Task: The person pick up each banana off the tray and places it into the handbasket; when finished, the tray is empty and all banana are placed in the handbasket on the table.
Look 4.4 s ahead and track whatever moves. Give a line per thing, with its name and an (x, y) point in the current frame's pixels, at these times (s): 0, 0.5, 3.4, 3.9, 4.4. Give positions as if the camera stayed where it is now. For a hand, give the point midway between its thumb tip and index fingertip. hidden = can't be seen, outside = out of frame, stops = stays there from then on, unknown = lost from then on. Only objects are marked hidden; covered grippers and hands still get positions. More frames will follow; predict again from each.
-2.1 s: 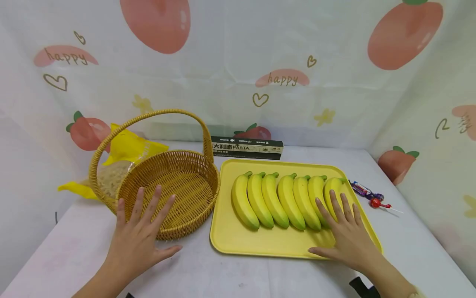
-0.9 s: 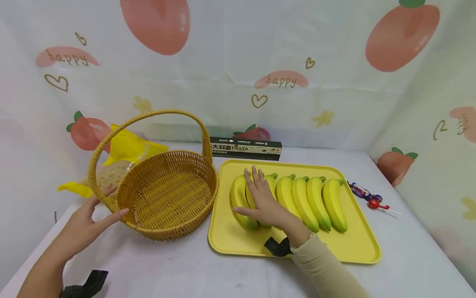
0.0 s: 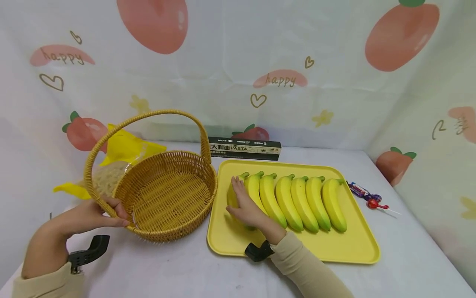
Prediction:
yellow banana: (234, 199) (229, 198) (152, 193) (149, 206) (141, 214)
right hand: (227, 193) (225, 198) (143, 198) (138, 202) (141, 215)

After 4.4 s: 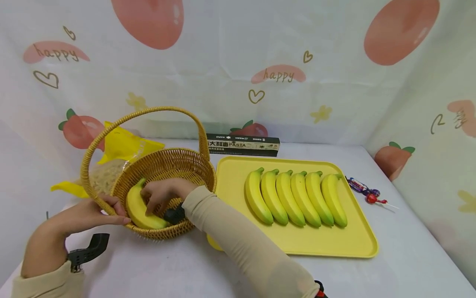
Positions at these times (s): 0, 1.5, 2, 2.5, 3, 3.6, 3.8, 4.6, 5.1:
yellow banana: (254, 196) (254, 196) (254, 196) (254, 196) (254, 196) (249, 196) (247, 196) (242, 192) (232, 184)
right hand: (140, 213) (162, 201) (197, 197) (231, 187) (239, 187) (243, 191) (242, 191) (241, 192) (230, 188)

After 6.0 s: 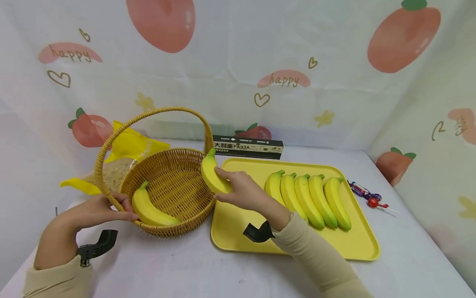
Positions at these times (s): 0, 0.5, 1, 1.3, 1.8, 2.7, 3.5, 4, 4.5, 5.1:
yellow banana: (212, 176) (187, 174) (167, 179) (161, 187) (159, 195) (157, 197) (158, 197) (162, 199) stops
right hand: (211, 183) (184, 179) (162, 181) (155, 186) (153, 197) (153, 198) (152, 196) (163, 181) (196, 180) (237, 180)

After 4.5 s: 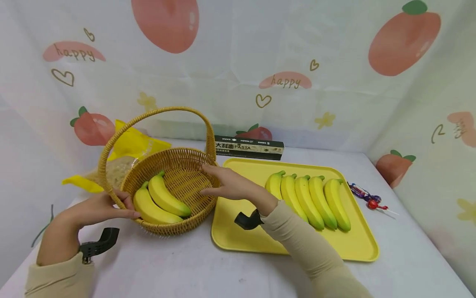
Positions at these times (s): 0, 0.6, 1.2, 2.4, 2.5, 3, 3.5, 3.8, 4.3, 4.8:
yellow banana: (274, 191) (274, 191) (274, 191) (271, 196) (271, 196) (263, 196) (260, 197) (257, 192) (254, 187) (251, 182)
right hand: (198, 179) (239, 180) (249, 190) (263, 192) (263, 193) (256, 193) (256, 194) (256, 193) (253, 191) (249, 188)

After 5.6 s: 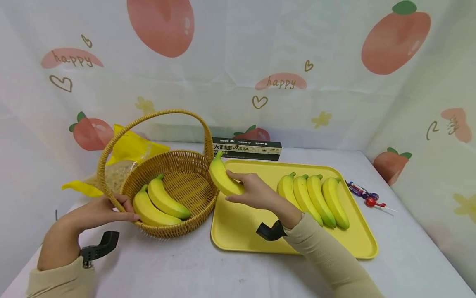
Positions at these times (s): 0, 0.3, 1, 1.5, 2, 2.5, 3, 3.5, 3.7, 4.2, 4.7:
yellow banana: (221, 178) (205, 179) (182, 175) (174, 183) (173, 190) stops
right hand: (222, 185) (206, 183) (182, 184) (174, 188) (172, 194) (173, 191) (181, 181) (209, 181) (221, 182) (253, 184) (275, 183)

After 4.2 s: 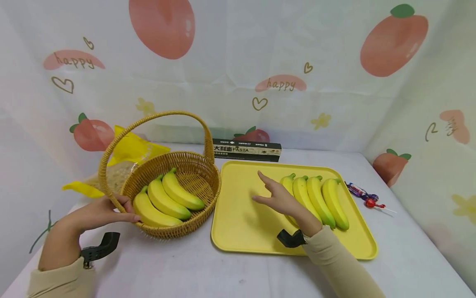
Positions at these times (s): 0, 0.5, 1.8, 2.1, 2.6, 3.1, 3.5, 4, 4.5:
yellow banana: (287, 187) (287, 187) (282, 199) (280, 199) (275, 198) (271, 193) (263, 193) (236, 190) (213, 186)
right hand: (253, 184) (275, 183) (278, 192) (276, 193) (274, 196) (272, 196) (261, 197) (236, 196) (213, 192)

